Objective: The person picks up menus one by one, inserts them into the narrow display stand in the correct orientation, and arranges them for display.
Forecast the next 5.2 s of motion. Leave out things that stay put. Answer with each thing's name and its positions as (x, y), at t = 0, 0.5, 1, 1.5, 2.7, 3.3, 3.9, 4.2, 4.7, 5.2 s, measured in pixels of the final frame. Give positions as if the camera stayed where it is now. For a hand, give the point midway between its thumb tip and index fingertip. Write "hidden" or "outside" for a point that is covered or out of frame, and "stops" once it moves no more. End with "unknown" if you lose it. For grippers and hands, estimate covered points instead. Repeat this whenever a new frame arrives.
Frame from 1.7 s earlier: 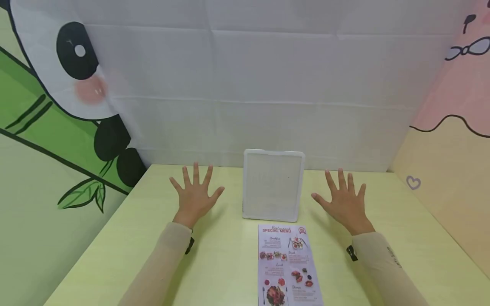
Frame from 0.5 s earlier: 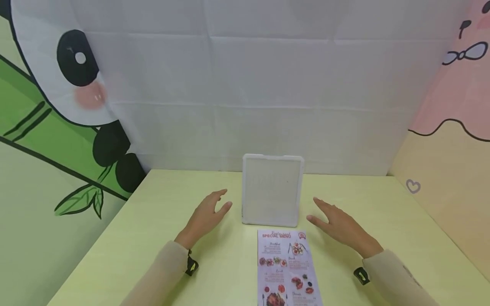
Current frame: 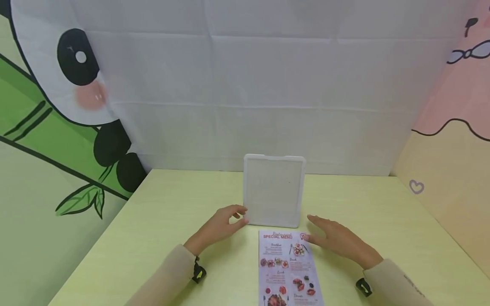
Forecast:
printed special menu sheet: (289, 272) (289, 272) (289, 272) (289, 271) (287, 268) (288, 265) (287, 262) (285, 258) (283, 250) (280, 240)
left hand: (241, 214) (256, 235) (259, 246) (259, 247) (258, 243) (257, 245) (256, 244) (255, 240) (253, 230) (253, 221)
right hand: (300, 225) (296, 237) (296, 242) (295, 242) (294, 244) (293, 247) (292, 243) (292, 241) (291, 234) (290, 226)

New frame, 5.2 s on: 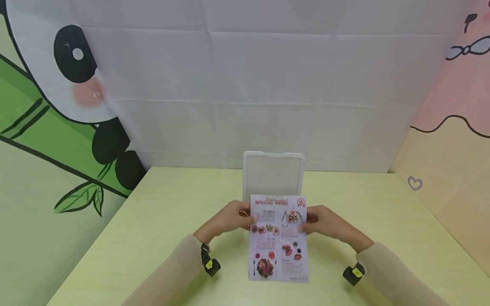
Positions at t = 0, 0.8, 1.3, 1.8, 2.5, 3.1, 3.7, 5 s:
printed special menu sheet: (279, 237) (276, 218) (275, 206) (273, 198) (274, 178) (274, 163) (274, 147) (274, 125)
left hand: (251, 218) (249, 199) (248, 188) (244, 185) (243, 166) (242, 152) (242, 137) (241, 117)
right hand: (289, 223) (288, 209) (288, 198) (286, 193) (288, 175) (291, 159) (291, 143) (291, 120)

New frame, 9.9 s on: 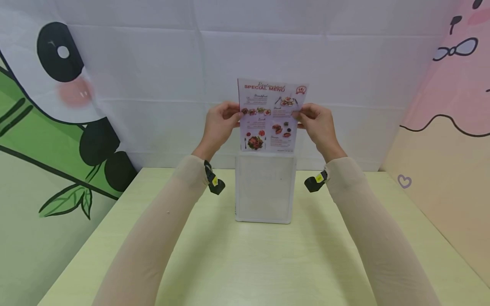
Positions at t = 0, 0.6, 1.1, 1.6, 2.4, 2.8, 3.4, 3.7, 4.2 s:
printed special menu sheet: (269, 118) (269, 119) (270, 121) (270, 125) (268, 132) (269, 136) (269, 141) stops
left hand: (236, 112) (237, 113) (237, 116) (237, 120) (237, 128) (238, 131) (238, 135) stops
right hand: (286, 113) (286, 114) (285, 116) (285, 120) (285, 125) (286, 127) (286, 133) stops

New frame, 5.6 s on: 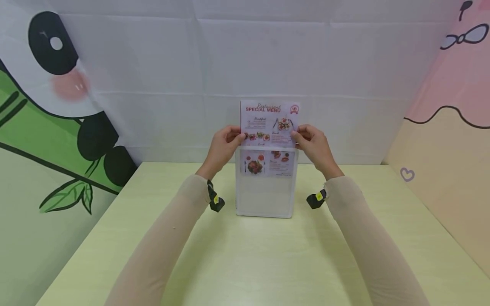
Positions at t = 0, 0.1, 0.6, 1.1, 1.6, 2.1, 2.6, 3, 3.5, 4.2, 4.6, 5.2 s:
printed special menu sheet: (269, 141) (268, 142) (268, 143) (268, 143) (268, 144) (267, 148) (268, 148) (268, 149) (268, 152) (267, 155) stops

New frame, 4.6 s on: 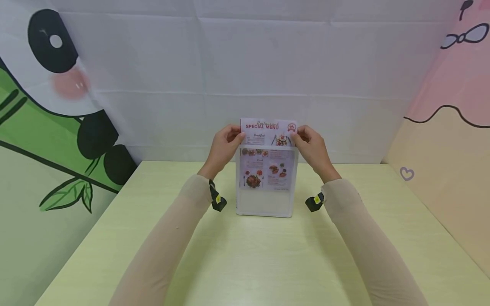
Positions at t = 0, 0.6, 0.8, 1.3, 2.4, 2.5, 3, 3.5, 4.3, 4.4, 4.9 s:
printed special menu sheet: (267, 156) (267, 157) (267, 157) (267, 162) (267, 164) (267, 165) (267, 165) (267, 168) stops

